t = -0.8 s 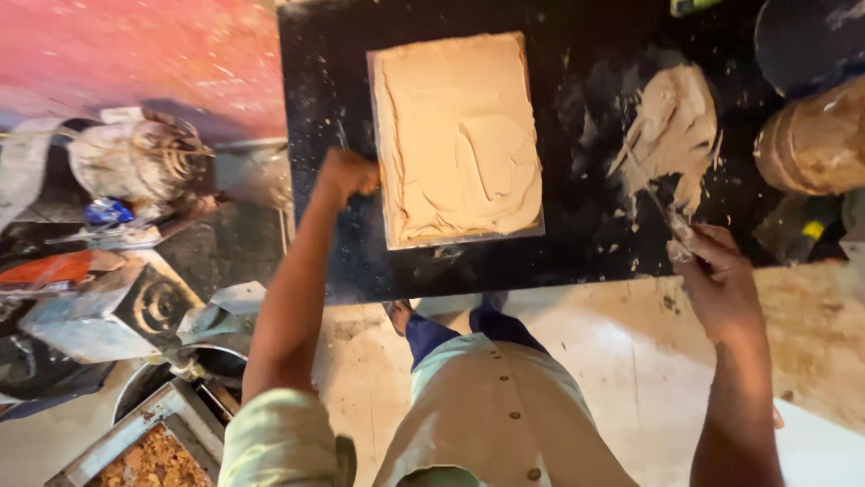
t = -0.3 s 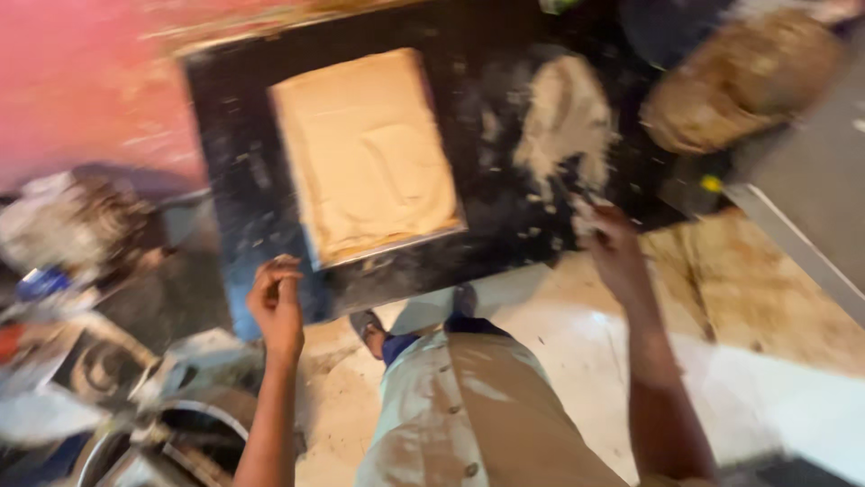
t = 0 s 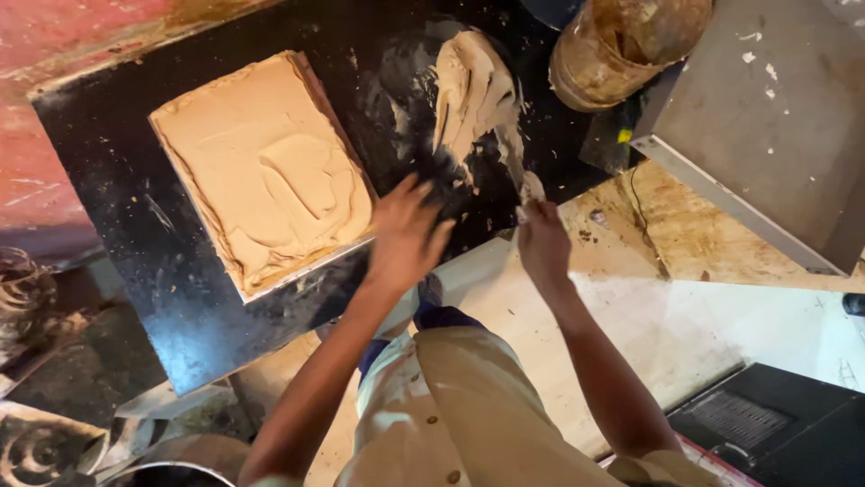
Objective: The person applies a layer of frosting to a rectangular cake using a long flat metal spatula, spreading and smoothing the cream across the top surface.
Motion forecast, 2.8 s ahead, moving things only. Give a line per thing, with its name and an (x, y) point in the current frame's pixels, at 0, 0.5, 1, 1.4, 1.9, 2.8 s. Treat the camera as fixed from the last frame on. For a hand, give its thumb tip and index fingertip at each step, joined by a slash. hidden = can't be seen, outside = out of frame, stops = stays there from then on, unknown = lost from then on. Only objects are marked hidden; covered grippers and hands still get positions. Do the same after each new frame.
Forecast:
rectangular frosted cake on a board: (264, 173) (264, 173) (261, 142) (280, 156) (244, 164) (244, 164)
long flat metal spatula: (526, 192) (517, 188) (496, 185) (479, 182) (459, 179) (497, 262)
left hand: (442, 227)/(431, 206) (427, 247)/(415, 227) (247, 278)/(265, 276) (214, 279)/(248, 271) (23, 220)/(41, 207) (193, 333)/(209, 302)
right hand: (524, 222)/(524, 203) (528, 217)/(522, 183) (319, 30)/(314, 33) (337, 48)/(330, 46) (441, 152)/(433, 154) (502, 279)/(506, 248)

